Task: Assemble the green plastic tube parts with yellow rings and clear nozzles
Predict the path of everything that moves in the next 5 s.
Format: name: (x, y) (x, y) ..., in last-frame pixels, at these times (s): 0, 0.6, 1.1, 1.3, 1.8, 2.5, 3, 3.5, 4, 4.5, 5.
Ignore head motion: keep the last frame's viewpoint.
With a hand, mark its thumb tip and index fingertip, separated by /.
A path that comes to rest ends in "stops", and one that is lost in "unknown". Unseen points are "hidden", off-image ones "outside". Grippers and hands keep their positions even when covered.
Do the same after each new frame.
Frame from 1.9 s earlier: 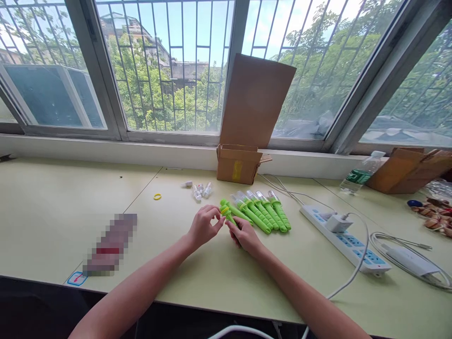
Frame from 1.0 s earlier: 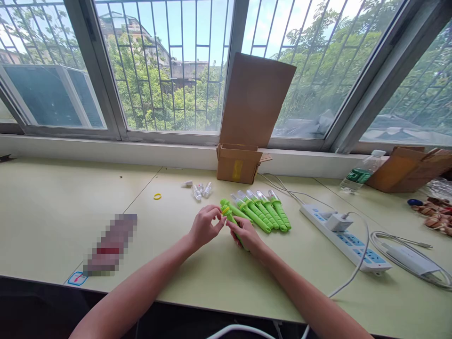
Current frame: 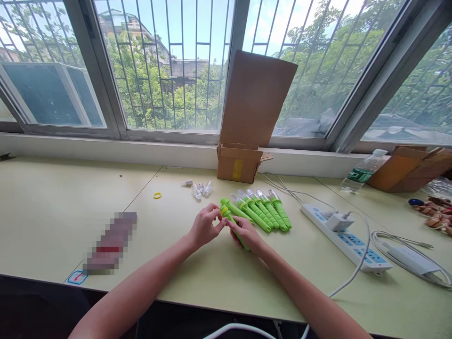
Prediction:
right hand: (227, 222)/(230, 230) (225, 222)/(230, 230) (225, 222)/(230, 230) (225, 223)/(230, 230) (225, 223)/(230, 230) (225, 223)/(230, 230) (227, 222)/(231, 229) (229, 220)/(228, 227) (230, 220)/(228, 217) (230, 221)/(231, 224) (230, 222)/(234, 229)

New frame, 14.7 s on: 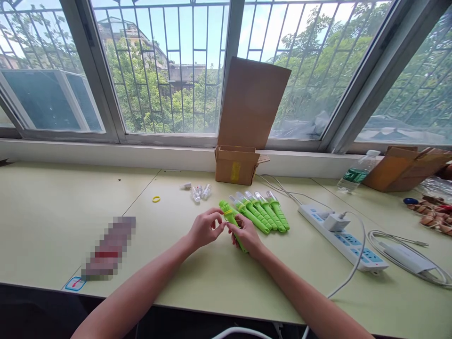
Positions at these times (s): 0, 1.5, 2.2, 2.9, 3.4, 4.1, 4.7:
green plastic tube: (237, 233) (238, 234) (237, 219) stops
left hand: (225, 224)/(220, 228) (224, 231)/(222, 232) (223, 229)/(221, 230) (219, 222)/(217, 224) (208, 203)/(210, 192) (201, 198)/(203, 188) (208, 194)/(202, 183)
right hand: (226, 224)/(230, 224) (230, 221)/(231, 225) (231, 221)/(235, 215) stops

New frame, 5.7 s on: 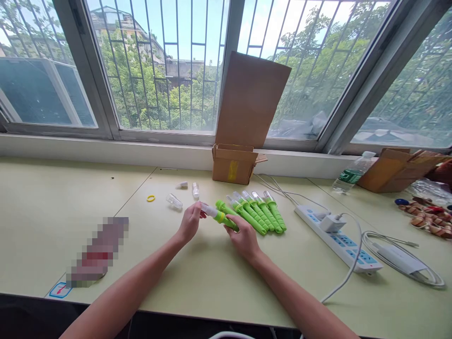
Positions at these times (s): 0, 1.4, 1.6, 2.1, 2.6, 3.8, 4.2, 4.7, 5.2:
green plastic tube: (228, 222) (225, 224) (225, 223) (225, 221) (225, 221) (223, 221) (220, 226) stops
yellow ring: (221, 218) (218, 218) (217, 218) (218, 214) (218, 214) (215, 216) (211, 220) stops
translucent white nozzle insert: (210, 211) (206, 212) (205, 211) (209, 206) (209, 207) (206, 209) (202, 215) stops
clear plastic nozzle cap: (174, 202) (174, 202) (174, 202) (177, 200) (184, 200) (186, 198) (194, 210) stops
left hand: (201, 201)/(209, 209) (213, 212)/(211, 215) (213, 212)/(211, 215) (191, 201)/(188, 194) (186, 206)/(183, 200) (180, 194)/(183, 198) (201, 205)/(199, 213) stops

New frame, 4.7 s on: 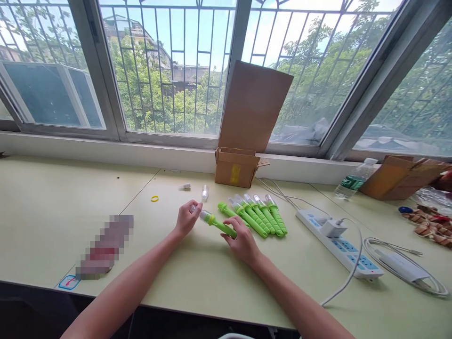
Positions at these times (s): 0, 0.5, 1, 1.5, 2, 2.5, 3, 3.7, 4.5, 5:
green plastic tube: (221, 226) (222, 228) (222, 228) (223, 227) (223, 231) (224, 226) (224, 229) (226, 227) (226, 228) (229, 232)
yellow ring: (210, 219) (212, 220) (212, 221) (213, 222) (214, 224) (213, 221) (212, 222) (215, 226) (215, 226) (219, 229)
translucent white nozzle insert: (203, 215) (204, 216) (205, 216) (206, 217) (207, 220) (206, 218) (205, 218) (208, 226) (208, 226) (212, 227)
clear plastic nozzle cap: (196, 210) (197, 211) (199, 213) (200, 214) (201, 215) (201, 215) (200, 215) (202, 225) (203, 226) (207, 226)
left hand: (203, 205)/(200, 213) (203, 205)/(200, 213) (204, 206)/(201, 214) (205, 206)/(202, 215) (205, 207)/(203, 215) (206, 207)/(203, 215) (206, 207)/(202, 217) (204, 229)/(205, 228) (205, 232)/(203, 232) (203, 226)/(207, 227)
right hand: (224, 233)/(223, 224) (223, 233)/(223, 226) (223, 232)/(223, 227) (224, 231)/(222, 227) (223, 232)/(221, 235) (223, 230)/(222, 224) (222, 232)/(221, 227) (229, 229)/(223, 223) (231, 228)/(225, 225) (232, 232)/(234, 235)

